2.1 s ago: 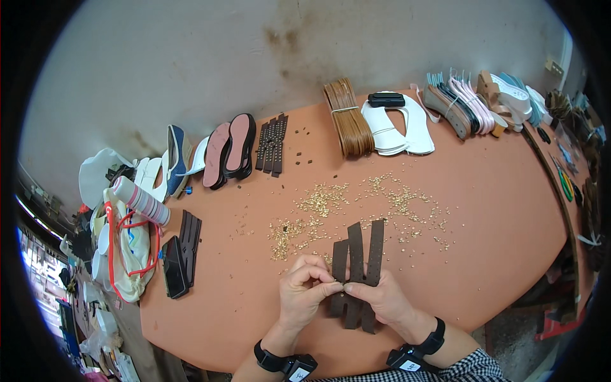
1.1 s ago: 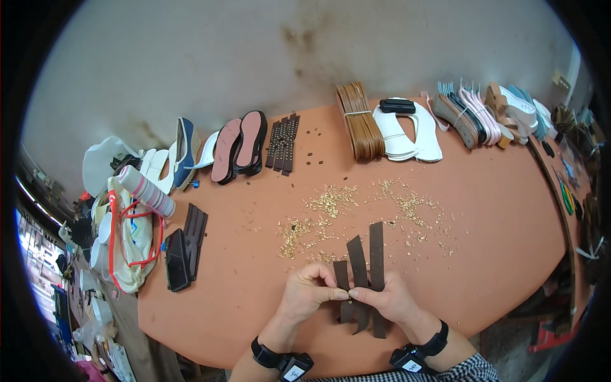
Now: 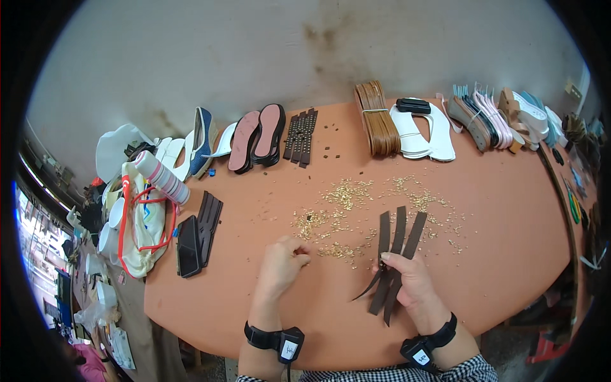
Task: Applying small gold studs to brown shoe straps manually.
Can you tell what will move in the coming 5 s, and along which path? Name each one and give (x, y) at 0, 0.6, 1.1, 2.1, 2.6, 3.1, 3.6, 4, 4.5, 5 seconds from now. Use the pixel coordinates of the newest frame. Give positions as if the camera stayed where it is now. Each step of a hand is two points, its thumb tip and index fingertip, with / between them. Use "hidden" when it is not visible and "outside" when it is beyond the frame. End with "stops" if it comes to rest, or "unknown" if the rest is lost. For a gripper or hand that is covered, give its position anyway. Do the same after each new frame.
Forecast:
brown three-strip shoe strap: (392, 266) (390, 268) (384, 269) (387, 266) (385, 266) (387, 267) (384, 268) (383, 267) (376, 271) (374, 273)
left hand: (307, 259)/(304, 250) (318, 252)/(313, 252) (318, 251)/(318, 249) (338, 259)/(333, 256) (337, 259)/(333, 256) (341, 262)/(333, 258) (340, 261)/(334, 259) (329, 253)/(327, 252) (352, 265)/(350, 267) (363, 277)/(356, 271)
right hand: (385, 257)/(386, 251) (385, 257)/(382, 253) (376, 261)/(374, 254) (379, 257)/(377, 253) (377, 257)/(377, 253) (380, 256)/(379, 252) (380, 255)/(379, 251) (378, 256)/(376, 251) (371, 265)/(367, 260) (367, 273)/(360, 267)

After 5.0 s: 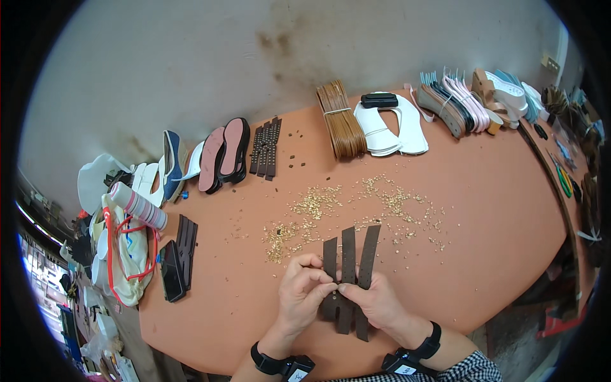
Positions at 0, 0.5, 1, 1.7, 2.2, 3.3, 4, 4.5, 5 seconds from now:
brown three-strip shoe strap: (348, 283) (350, 282) (350, 282) (348, 287) (352, 290) (355, 286) (367, 279) (366, 276) (362, 280)
left hand: (338, 287)/(330, 283) (336, 287)/(327, 282) (335, 284)/(321, 259) (333, 291)/(324, 270) (337, 290)/(331, 270) (309, 272)/(306, 253) (299, 264)/(295, 260) (285, 256)/(283, 255) (284, 255)/(284, 254)
right hand: (342, 284)/(334, 278) (343, 289)/(337, 283) (341, 287)/(335, 279) (339, 292)/(335, 288) (343, 290)/(338, 284) (346, 280)/(346, 276) (356, 271)/(355, 266) (356, 267)/(355, 264) (353, 269)/(350, 266)

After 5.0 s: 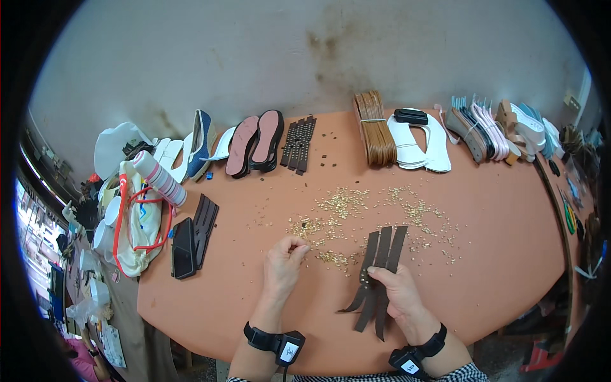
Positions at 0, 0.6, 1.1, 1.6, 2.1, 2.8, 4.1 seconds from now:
brown three-strip shoe strap: (378, 280) (372, 281) (367, 282) (365, 282) (364, 284) (366, 286) (365, 291)
left hand: (304, 248)/(304, 247) (330, 262)/(329, 260) (348, 279)/(347, 276) (352, 284)/(350, 280) (350, 285)/(346, 279) (352, 283)/(344, 253) (353, 284)/(344, 269)
right hand: (371, 269)/(369, 266) (365, 271)/(363, 266) (360, 280)/(354, 274) (358, 283)/(352, 277) (356, 286)/(352, 281) stops

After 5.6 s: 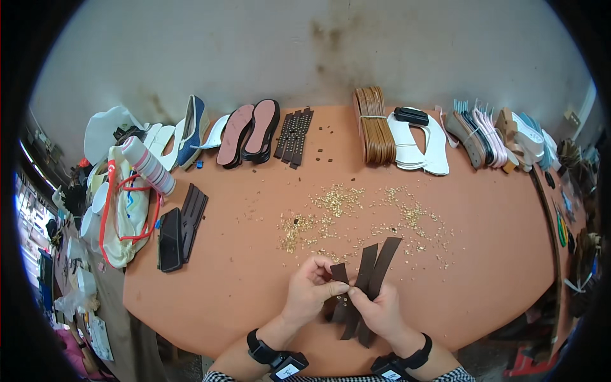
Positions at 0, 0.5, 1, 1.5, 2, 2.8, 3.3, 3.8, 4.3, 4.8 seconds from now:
brown three-strip shoe strap: (362, 291) (363, 296) (364, 296) (375, 286) (380, 282) (375, 279) (366, 286) stops
left hand: (346, 286)/(332, 270) (349, 289)/(337, 271) (349, 288)/(337, 271) (294, 249)/(289, 231) (297, 265)/(293, 263) (310, 261)/(306, 262) (345, 282)/(343, 278) (346, 280)/(343, 278) (344, 281)/(338, 278) (344, 284)/(334, 274)
right hand: (351, 291)/(348, 283) (353, 292)/(350, 288) (353, 293)/(350, 292) (364, 275)/(365, 273) (370, 268)/(370, 264) (370, 266)/(368, 263) (359, 278)/(354, 275) stops

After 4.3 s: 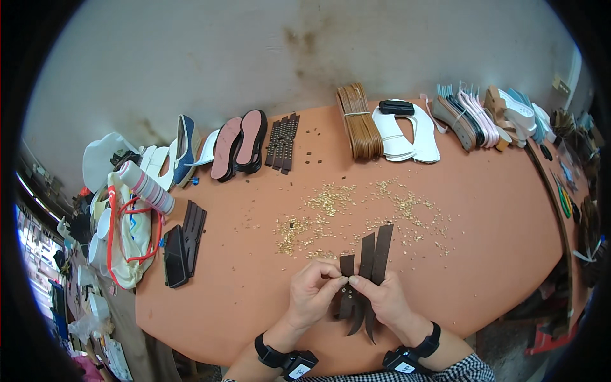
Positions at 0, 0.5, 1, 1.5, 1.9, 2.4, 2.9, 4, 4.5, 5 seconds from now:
left hand: (342, 278)/(336, 276) (343, 281)/(332, 272) (342, 279)/(337, 277) (345, 281)/(340, 280) (344, 281)/(340, 279) (341, 281)/(335, 273) (339, 273)/(336, 267) (305, 255)/(300, 255) (308, 257)/(307, 258) (338, 274)/(336, 272)

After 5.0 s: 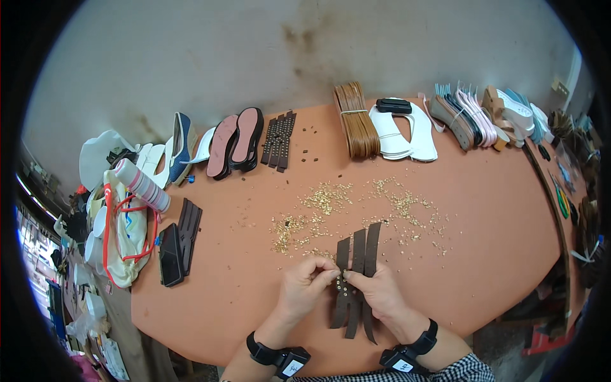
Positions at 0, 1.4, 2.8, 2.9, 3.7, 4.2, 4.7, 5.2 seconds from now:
left hand: (334, 273)/(332, 271) (325, 268)/(322, 266) (337, 278)/(333, 274) (337, 278)/(333, 274) (337, 276)/(323, 260) (342, 281)/(330, 263) stops
right hand: (347, 272)/(345, 266) (345, 278)/(339, 272) (343, 279)/(338, 274) (343, 280)/(338, 274) (345, 280)/(338, 271) (344, 283)/(339, 280) stops

